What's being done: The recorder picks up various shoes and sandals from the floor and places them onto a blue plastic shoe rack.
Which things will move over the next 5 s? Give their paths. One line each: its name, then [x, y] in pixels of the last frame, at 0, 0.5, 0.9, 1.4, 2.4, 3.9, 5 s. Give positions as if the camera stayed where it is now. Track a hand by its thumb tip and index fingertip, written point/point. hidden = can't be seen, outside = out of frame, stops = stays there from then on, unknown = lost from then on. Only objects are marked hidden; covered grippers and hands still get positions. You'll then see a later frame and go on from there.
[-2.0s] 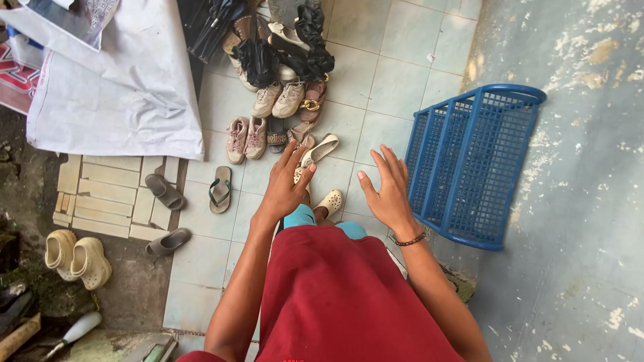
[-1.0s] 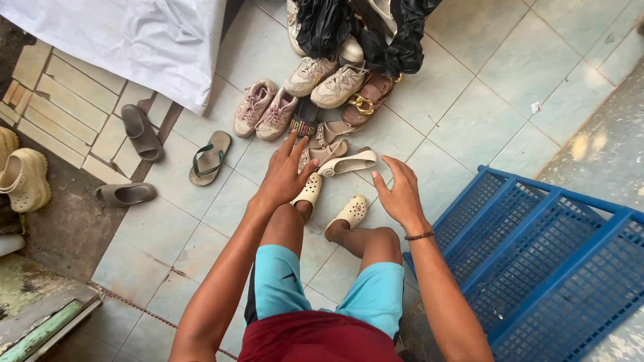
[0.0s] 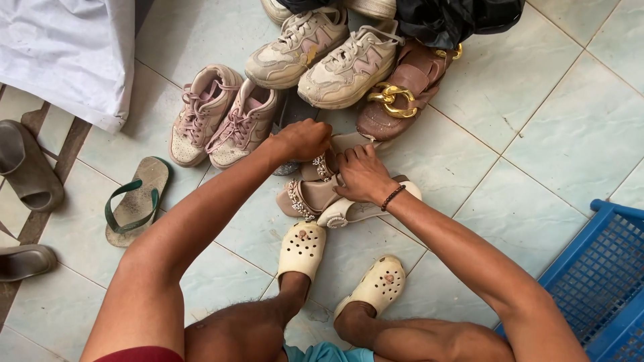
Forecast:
beige pearl-strap heeled sandal: [339, 154] [348, 162] [376, 180] [494, 169] [525, 218] [592, 267] [583, 279]
beige pearl-strap heeled sandal: [310, 197] [313, 203] [335, 202] [413, 183] [481, 177] outside outside
white quilted flat shoe: [364, 209] [364, 209] [364, 209] [366, 207] [355, 185] stops
left hand: [327, 143]/[324, 141] [330, 167]/[326, 163] [312, 163]/[307, 170] [354, 235]/[358, 194] [372, 163]/[362, 146] [561, 211]/[558, 195] [520, 258]/[588, 210]
right hand: [337, 189]/[344, 163] [345, 176]/[343, 169] [367, 178]/[373, 176] [485, 184]/[487, 175] [505, 209]/[497, 216] [550, 279]/[539, 268] [556, 294]/[541, 281]

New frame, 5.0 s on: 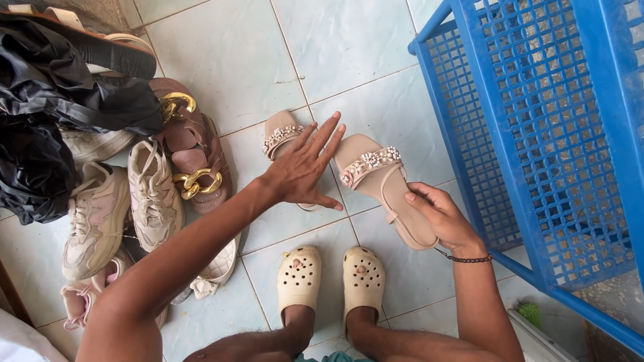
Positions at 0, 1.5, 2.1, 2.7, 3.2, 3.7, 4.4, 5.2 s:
beige pearl-strap heeled sandal: [385, 189] [352, 170] [360, 170] [344, 167] [348, 169] [357, 175] [336, 201] [323, 190]
left hand: [342, 213]/[341, 126] [312, 123]/[375, 136] [333, 126]/[379, 140] [323, 124]/[365, 141] [330, 129]/[367, 150] [338, 132]/[382, 152] [328, 137]/[373, 182] [344, 126]/[359, 179]
right hand: [409, 195]/[397, 192] [385, 188]/[383, 172] [346, 206]/[348, 160] [351, 228]/[334, 203] [345, 221]/[344, 178] [346, 204]/[361, 159] [407, 198]/[394, 190] [377, 198]/[383, 167]

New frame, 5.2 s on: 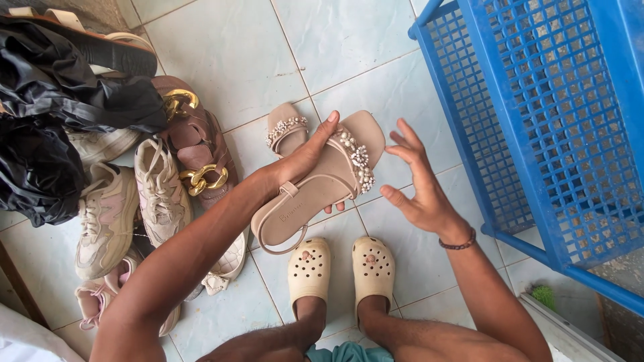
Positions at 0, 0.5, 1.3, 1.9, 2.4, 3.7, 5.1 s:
beige pearl-strap heeled sandal: [322, 181] [334, 187] [348, 185] [361, 169] [351, 156] [407, 168] outside
left hand: [338, 113]/[359, 167] [359, 128]/[366, 178] [350, 127]/[382, 153] [344, 127]/[380, 149] [324, 119]/[366, 142] [398, 113]/[436, 143] outside
right hand: [378, 186]/[383, 153] [402, 193]/[395, 196] [357, 200]/[358, 157] [355, 196]/[369, 149] [344, 246]/[342, 204] [413, 224]/[417, 181] outside

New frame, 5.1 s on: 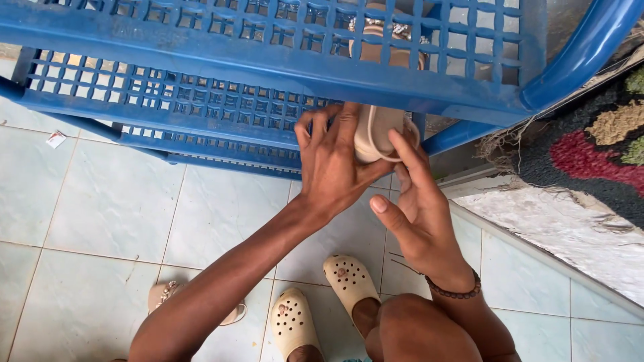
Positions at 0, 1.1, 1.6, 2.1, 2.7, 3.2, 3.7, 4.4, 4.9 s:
beige pearl-strap heeled sandal: [384, 96] [382, 164] stops
beige pearl-strap heeled sandal: [181, 299] [181, 299] [181, 299] [181, 299] [207, 301] [177, 280] [197, 277] [217, 288] [218, 289]
left hand: [401, 161]/[356, 91] [399, 163]/[369, 86] [369, 177]/[355, 106] [167, 256]/[147, 247] [188, 312]/[162, 306] [165, 284]/[152, 271] [179, 269]/[170, 238] [208, 272]/[209, 235] [219, 270]/[212, 234]
right hand: [374, 198]/[393, 133] [367, 221]/[367, 172] [350, 232]/[345, 177] [233, 288]/[219, 281] [232, 331]/[227, 314] [230, 310]/[222, 298] [211, 234]/[198, 215] [237, 222]/[253, 231] [237, 235]/[251, 236]

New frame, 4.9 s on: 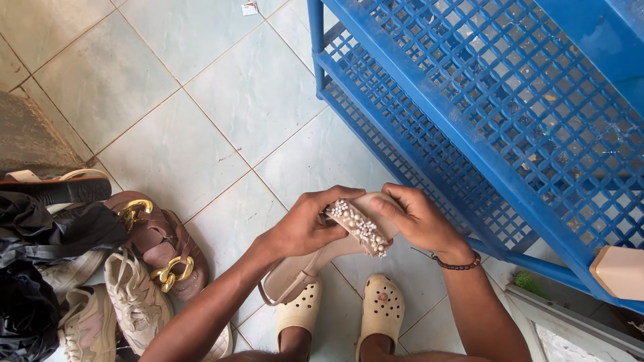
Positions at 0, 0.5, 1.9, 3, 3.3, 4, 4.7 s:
beige pearl-strap heeled sandal: [330, 241] [328, 221] [346, 192] [351, 204] [359, 208] [347, 195] [348, 199]
left hand: [344, 227]/[362, 191] [347, 216]/[350, 179] [306, 154]/[353, 161] [319, 155]/[366, 166] [330, 161]/[375, 172] [307, 146]/[358, 154] [316, 153]/[365, 170]
right hand: [375, 205]/[379, 214] [358, 215]/[362, 169] [360, 230]/[369, 168] [358, 239]/[353, 185] [356, 214]/[372, 159] [367, 237]/[369, 183] [358, 263]/[332, 216]

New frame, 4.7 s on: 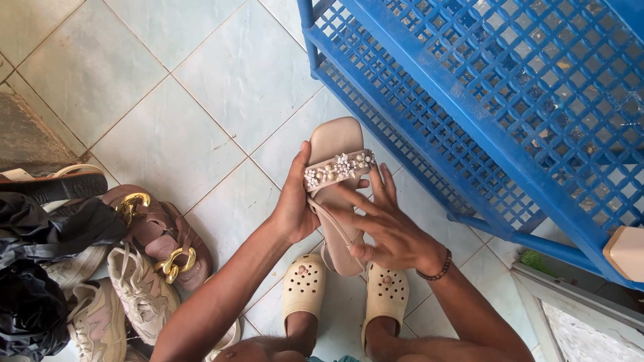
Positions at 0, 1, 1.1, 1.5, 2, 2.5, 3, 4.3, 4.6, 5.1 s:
beige pearl-strap heeled sandal: [338, 194] [331, 184] [334, 189] [330, 188] [316, 164] [304, 156] [302, 151] [333, 190] [342, 198] [456, 186]
left hand: [305, 145]/[359, 160] [298, 139]/[346, 151] [301, 139]/[350, 153] [293, 136]/[347, 149] [267, 129]/[323, 127] [256, 150]/[292, 127] [253, 148]/[300, 126] [312, 143]/[321, 124] [298, 114]/[321, 139] [450, 262]/[412, 117]
right hand: [354, 258]/[326, 209] [348, 258]/[328, 218] [374, 262]/[335, 236] [376, 248]/[338, 220] [369, 227]/[358, 194] [314, 238]/[349, 174] [312, 259]/[341, 188] [363, 242]/[346, 238] [377, 265]/[361, 250] [511, 306]/[438, 256]

